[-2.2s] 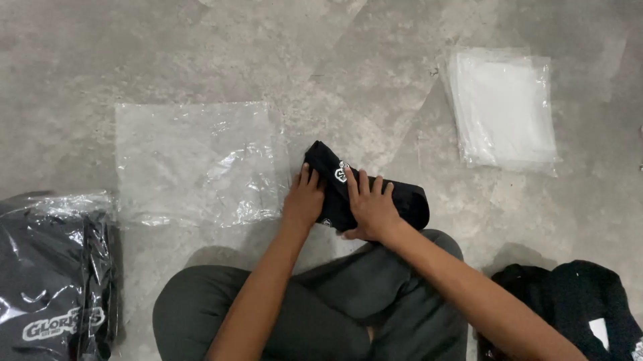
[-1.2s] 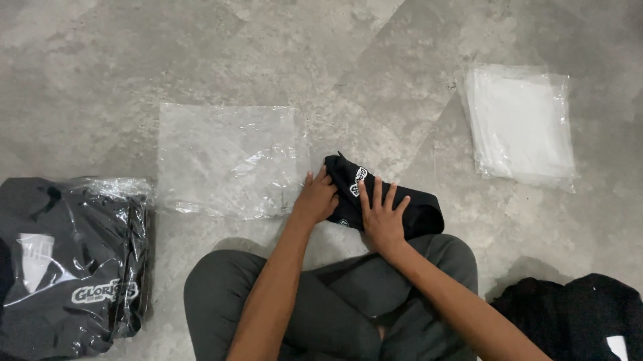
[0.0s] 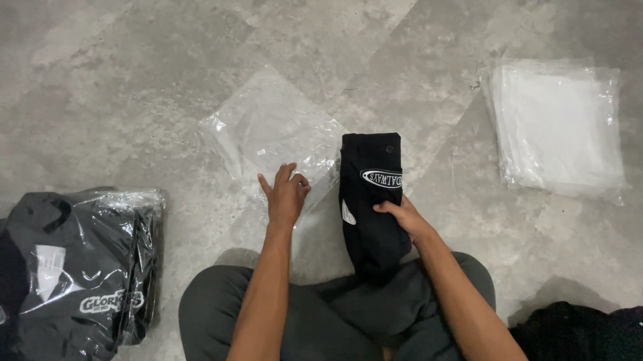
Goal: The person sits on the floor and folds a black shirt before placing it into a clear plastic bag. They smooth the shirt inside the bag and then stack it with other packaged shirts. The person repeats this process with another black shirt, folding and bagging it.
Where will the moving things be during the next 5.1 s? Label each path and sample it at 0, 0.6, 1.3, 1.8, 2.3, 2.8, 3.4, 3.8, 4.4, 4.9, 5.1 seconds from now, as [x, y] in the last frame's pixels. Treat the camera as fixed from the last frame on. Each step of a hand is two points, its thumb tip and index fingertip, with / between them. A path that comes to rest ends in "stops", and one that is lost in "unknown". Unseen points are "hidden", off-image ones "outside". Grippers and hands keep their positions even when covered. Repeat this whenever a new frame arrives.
folded black shirt with white logos: [373, 201] [366, 204] [351, 211] [353, 195] [350, 183] [340, 177] [330, 205] [323, 201] [328, 191] [316, 174] [331, 182]
clear plastic bag: [273, 140] [276, 139] [261, 137] [272, 137] [269, 151] [269, 155] [275, 151] [266, 146] [283, 145] [271, 145] [282, 145]
left hand: [308, 189]/[304, 188] [307, 177]/[305, 178] [294, 156]/[295, 158] [300, 152]/[303, 152] [312, 157]/[314, 154] [317, 207]/[281, 203] [305, 208]/[289, 207] [308, 210]/[301, 209] [306, 205]/[301, 198] [310, 209]/[304, 201] [309, 201]/[308, 205]
right hand: [374, 208]/[375, 189] [366, 211]/[364, 194] [352, 219]/[341, 196] [350, 199]/[344, 167] [344, 187]/[341, 150] [337, 191]/[337, 148] [316, 214]/[337, 174] [310, 203]/[329, 164] [321, 190]/[342, 158] [311, 169]/[324, 148] [326, 179]/[342, 154]

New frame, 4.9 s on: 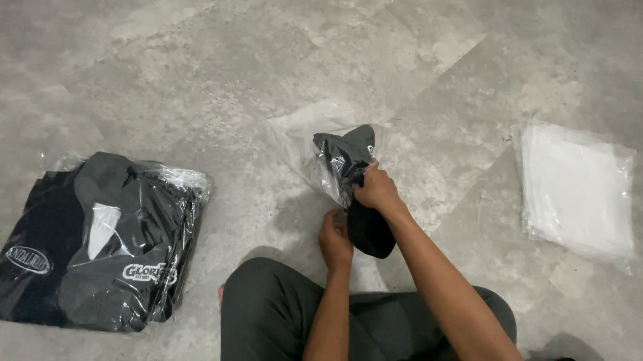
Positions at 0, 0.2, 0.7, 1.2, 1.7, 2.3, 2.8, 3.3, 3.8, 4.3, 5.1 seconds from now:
folded black shirt with white logos: [358, 189] [369, 198] [363, 195] [365, 198] [349, 174] [363, 174] [340, 162] [330, 157] [323, 156] [322, 143] [320, 140]
clear plastic bag: [327, 152] [336, 155] [330, 152] [329, 146] [322, 154] [337, 146] [320, 148] [316, 141] stops
left hand: [344, 220]/[340, 211] [344, 212]/[342, 216] [334, 214]/[328, 206] [344, 212]/[326, 203] [337, 209]/[344, 209] [350, 221]/[340, 211] [340, 207]/[319, 201] [339, 206]/[335, 196] [376, 150]/[383, 154] [380, 183]/[371, 154] [321, 217]/[302, 198]
right hand: [355, 182]/[368, 165] [367, 194]/[384, 174] [362, 189]/[376, 176] [363, 190]/[376, 174] [346, 171]/[353, 155] [362, 173]/[373, 154] [337, 170]/[350, 145] [336, 170]/[347, 136] [342, 162]/[352, 150] [337, 162]/[343, 152] [328, 153]/[339, 147]

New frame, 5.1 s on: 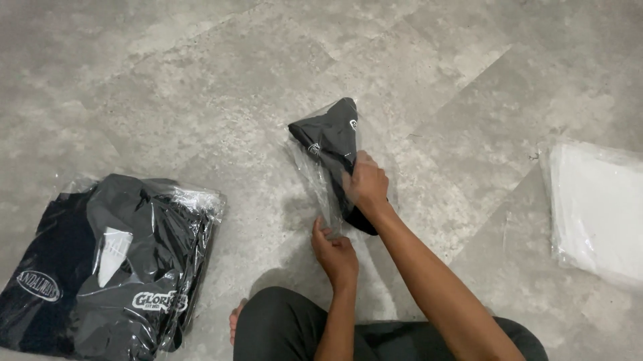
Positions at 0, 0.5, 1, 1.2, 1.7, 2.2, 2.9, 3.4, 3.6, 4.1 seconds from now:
folded black shirt with white logos: [338, 160] [327, 158] [331, 159] [334, 159] [329, 153] [328, 154] [341, 174] [354, 189] stops
clear plastic bag: [336, 163] [327, 162] [331, 164] [334, 164] [329, 161] [329, 162] [344, 181] [356, 198] stops
left hand: [337, 241]/[316, 220] [342, 234]/[315, 215] [339, 238]/[313, 219] [338, 239]/[310, 224] [333, 243]/[306, 227] [333, 242]/[305, 227] [323, 248]/[312, 235] [315, 256]/[301, 244] [312, 259]/[302, 252] [302, 268]/[301, 266]
right hand: [345, 174]/[357, 167] [333, 182]/[344, 161] [344, 186]/[354, 157] [325, 203]/[344, 156] [312, 185]/[322, 141] [363, 204]/[362, 181] [418, 218]/[417, 227] [421, 254]/[418, 257] [426, 256]/[423, 259] [422, 264]/[420, 268]

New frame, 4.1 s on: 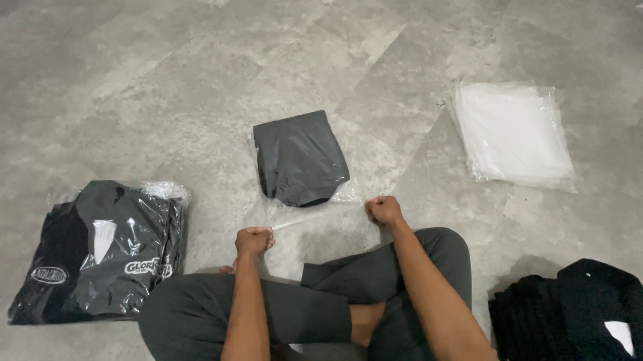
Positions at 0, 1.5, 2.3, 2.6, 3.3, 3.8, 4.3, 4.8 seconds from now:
clear plastic bag: [301, 166] [302, 164] [301, 167] [301, 167] [298, 161] [296, 153] stops
left hand: [269, 232]/[269, 232] [297, 223]/[299, 220] [272, 242]/[282, 231] [272, 244]/[277, 238] [275, 233]/[275, 226] [269, 208]/[268, 209] [268, 210]/[266, 210] [272, 197]/[262, 204]
right hand: [367, 205]/[366, 209] [335, 201]/[334, 199] [355, 201]/[352, 201] [358, 205]/[353, 203] [355, 198]/[360, 197] [354, 187]/[357, 183] [354, 176]/[356, 175] [351, 180]/[356, 176]

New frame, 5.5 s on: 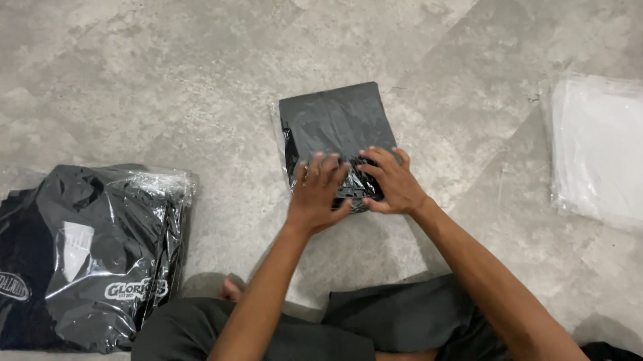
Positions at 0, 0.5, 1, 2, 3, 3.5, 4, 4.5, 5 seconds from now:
folded black shirt with white logos: [337, 146] [337, 146] [340, 147] [338, 148] [371, 152] [373, 183] [372, 182] [370, 183] [369, 187]
clear plastic bag: [337, 148] [337, 148] [340, 148] [338, 149] [371, 152] [373, 182] [372, 181] stops
left hand: [348, 199]/[348, 163] [355, 194]/[352, 153] [356, 195]/[352, 153] [354, 195]/[350, 153] [354, 182]/[351, 159] [297, 194]/[290, 170] [372, 179]/[378, 151] [368, 173]/[371, 145] [344, 123]/[341, 117]
right hand: [359, 201]/[356, 165] [352, 192]/[349, 148] [353, 193]/[350, 148] [357, 187]/[346, 148] [416, 170]/[430, 166] [437, 186]/[432, 169] [377, 178]/[387, 149] [377, 179]/[386, 150] [419, 132]/[440, 137]

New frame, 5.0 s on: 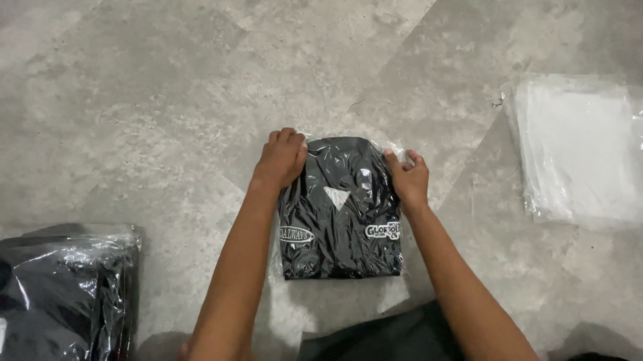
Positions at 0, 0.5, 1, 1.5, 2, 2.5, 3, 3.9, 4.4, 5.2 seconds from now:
folded black shirt with white logos: [340, 211] [336, 221] [337, 232] [336, 236] [337, 245] [336, 240] [334, 261] [25, 334] outside outside
clear plastic bag: [340, 209] [336, 219] [337, 231] [336, 235] [337, 244] [336, 239] [334, 259] [22, 332] outside outside
left hand: [305, 146]/[303, 139] [298, 148]/[301, 155] [288, 159]/[281, 173] [274, 169]/[272, 181] [287, 219]/[269, 194] [301, 227]/[281, 196] [289, 254]/[278, 255] outside outside outside
right hand: [384, 150]/[408, 152] [383, 167]/[380, 164] [377, 166]/[373, 163] [383, 163]/[380, 164] [370, 215]/[397, 185] [366, 213]/[380, 182] [364, 253]/[367, 249] [57, 302]/[83, 289] [18, 341]/[95, 306] outside

